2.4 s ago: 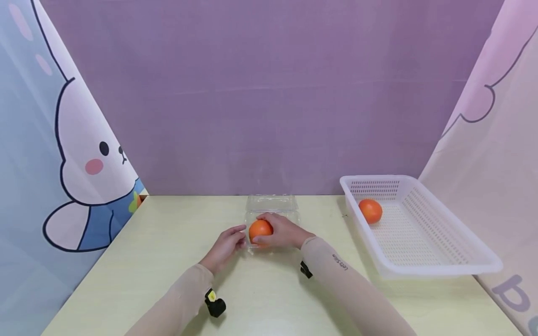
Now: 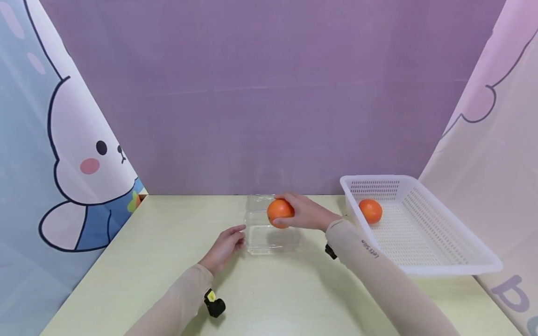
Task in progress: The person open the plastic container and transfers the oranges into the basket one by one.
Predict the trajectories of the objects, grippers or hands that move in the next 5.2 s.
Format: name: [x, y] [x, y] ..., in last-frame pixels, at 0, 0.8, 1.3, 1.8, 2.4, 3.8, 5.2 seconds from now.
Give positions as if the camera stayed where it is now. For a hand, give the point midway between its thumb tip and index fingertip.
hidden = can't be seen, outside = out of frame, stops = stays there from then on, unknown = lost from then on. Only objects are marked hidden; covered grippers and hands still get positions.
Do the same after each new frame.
orange: [281, 213] [291, 202] [300, 196] [315, 192] [333, 189] [376, 192] [397, 199]
right hand: [273, 211] [283, 202] [293, 195] [307, 191] [326, 187] [370, 187] [394, 192]

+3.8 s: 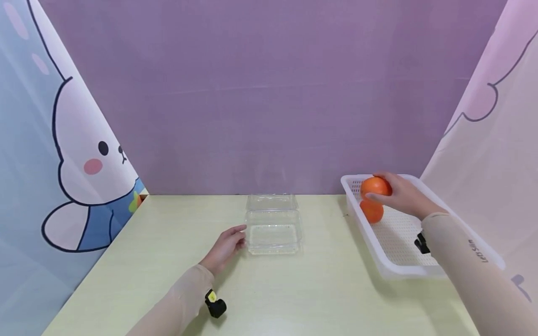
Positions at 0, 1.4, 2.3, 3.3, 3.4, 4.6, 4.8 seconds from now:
orange: [376, 191] [397, 198] [398, 204] [395, 211] [396, 211] [402, 214] [402, 215]
right hand: [369, 187] [394, 192] [395, 200] [392, 208] [393, 207] stops

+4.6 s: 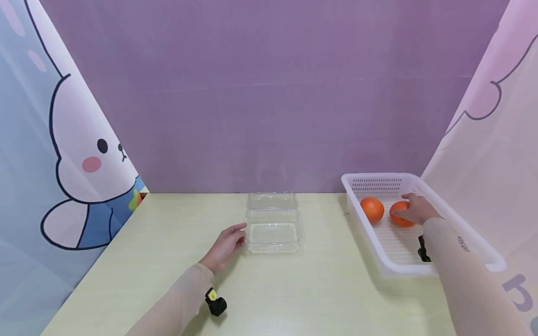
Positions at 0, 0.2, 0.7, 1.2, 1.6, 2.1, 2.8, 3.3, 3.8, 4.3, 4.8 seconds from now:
right hand: [397, 206] [397, 206] [397, 204] [397, 201] [395, 197] [388, 192] [377, 186] [368, 183] [362, 180] [352, 178] [341, 179]

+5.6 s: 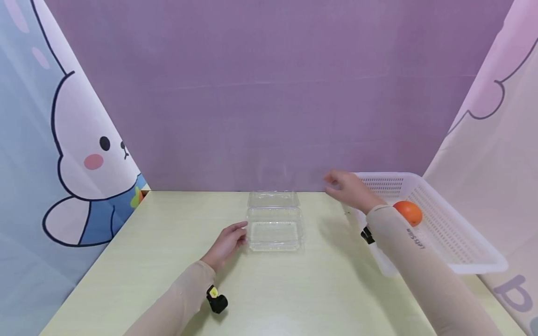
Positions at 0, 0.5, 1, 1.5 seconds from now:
right hand: [323, 185] [317, 194] [313, 201] [310, 207]

